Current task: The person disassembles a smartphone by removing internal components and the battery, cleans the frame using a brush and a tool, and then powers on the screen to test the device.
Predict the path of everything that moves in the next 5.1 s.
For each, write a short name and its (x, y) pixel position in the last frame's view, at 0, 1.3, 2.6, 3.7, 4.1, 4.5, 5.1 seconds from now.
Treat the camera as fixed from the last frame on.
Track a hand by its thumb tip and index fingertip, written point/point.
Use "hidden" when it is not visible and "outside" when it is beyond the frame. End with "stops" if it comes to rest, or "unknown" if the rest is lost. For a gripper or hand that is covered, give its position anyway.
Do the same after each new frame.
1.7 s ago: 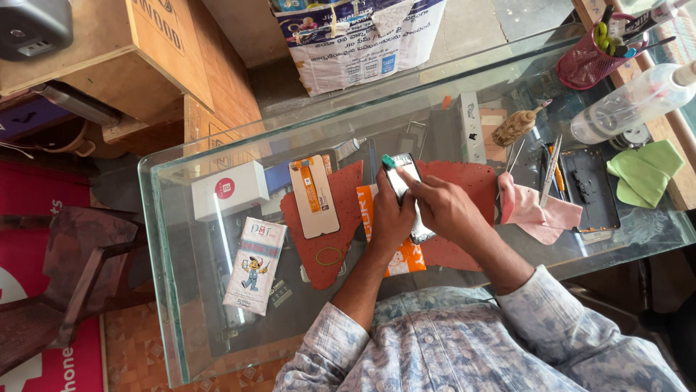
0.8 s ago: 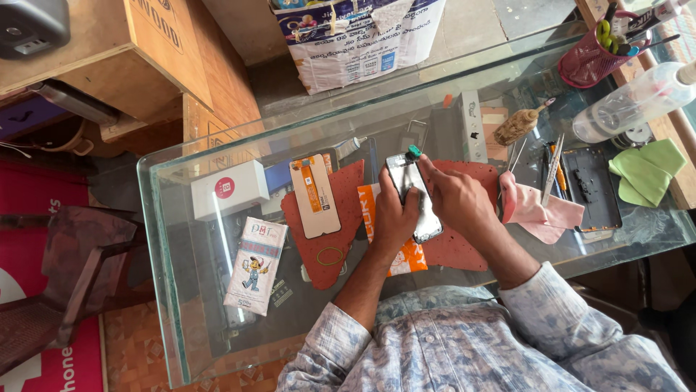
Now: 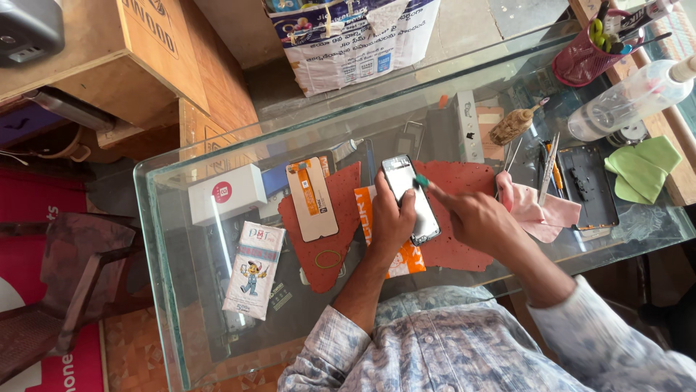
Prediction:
green toothbrush: (447, 203) (443, 197) (473, 246) (420, 188) (436, 185) (439, 185) (444, 192)
right hand: (452, 211)/(432, 184) (439, 204)/(428, 173) (480, 256)/(448, 227) (423, 201)/(403, 176) (431, 194)/(416, 160) (438, 189)/(425, 160) (448, 204)/(428, 170)

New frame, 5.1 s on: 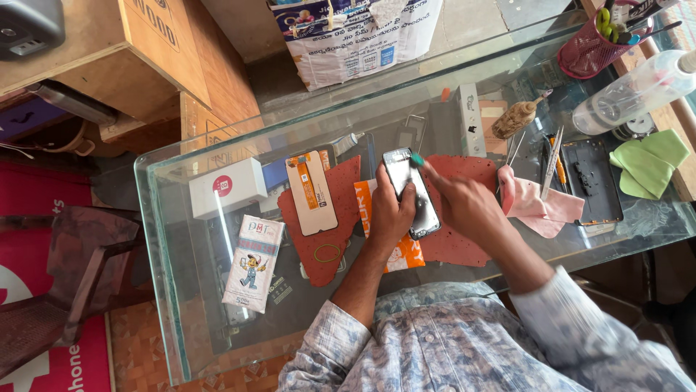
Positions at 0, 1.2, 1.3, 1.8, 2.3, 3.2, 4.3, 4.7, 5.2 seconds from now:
black smartphone frame with silver plate: (411, 194) (405, 188) (404, 186) (407, 191) (407, 192) (403, 188) (438, 204) (452, 226) (457, 237)
green toothbrush: (442, 186) (467, 237) (454, 223) (426, 174) (422, 174) (476, 237) (505, 177) (515, 178) (520, 180)
left hand: (411, 183)/(390, 158) (403, 181)/(379, 161) (403, 179)/(378, 158) (406, 182)/(385, 156) (408, 183)/(383, 158) (403, 183)/(379, 162) (403, 223)/(405, 199) (407, 254)/(431, 234) (399, 263)/(431, 243)
right hand: (445, 198)/(425, 164) (468, 250)/(449, 214) (459, 236)/(440, 201) (424, 190)/(407, 157) (421, 188)/(405, 157) (477, 264)/(448, 231) (491, 183)/(495, 180) (507, 176)/(502, 181) (511, 179)/(501, 179)

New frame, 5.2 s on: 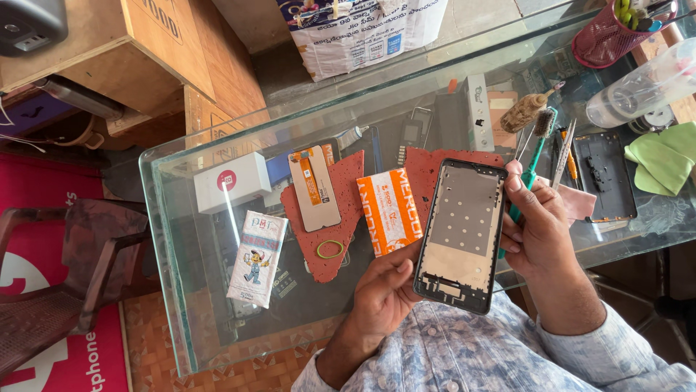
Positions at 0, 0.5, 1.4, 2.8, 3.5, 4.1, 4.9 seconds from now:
black smartphone frame with silver plate: (461, 236) (469, 241) (439, 260) (432, 216) (412, 212) stops
green toothbrush: (527, 179) (530, 179) (476, 195) (467, 194) (470, 200) (463, 193) (473, 199)
left hand: (402, 262)/(435, 242) (420, 282)/(442, 244) (434, 225)/(430, 197) (425, 185)/(413, 176) (422, 185)/(416, 184) (421, 184)/(415, 180) (421, 183)/(420, 178)
right hand: (518, 178)/(507, 178) (516, 185)/(508, 173) (463, 199)/(457, 211) (469, 198)/(454, 169) (478, 217)/(453, 183) (480, 212)/(448, 178) (480, 217)/(457, 184)

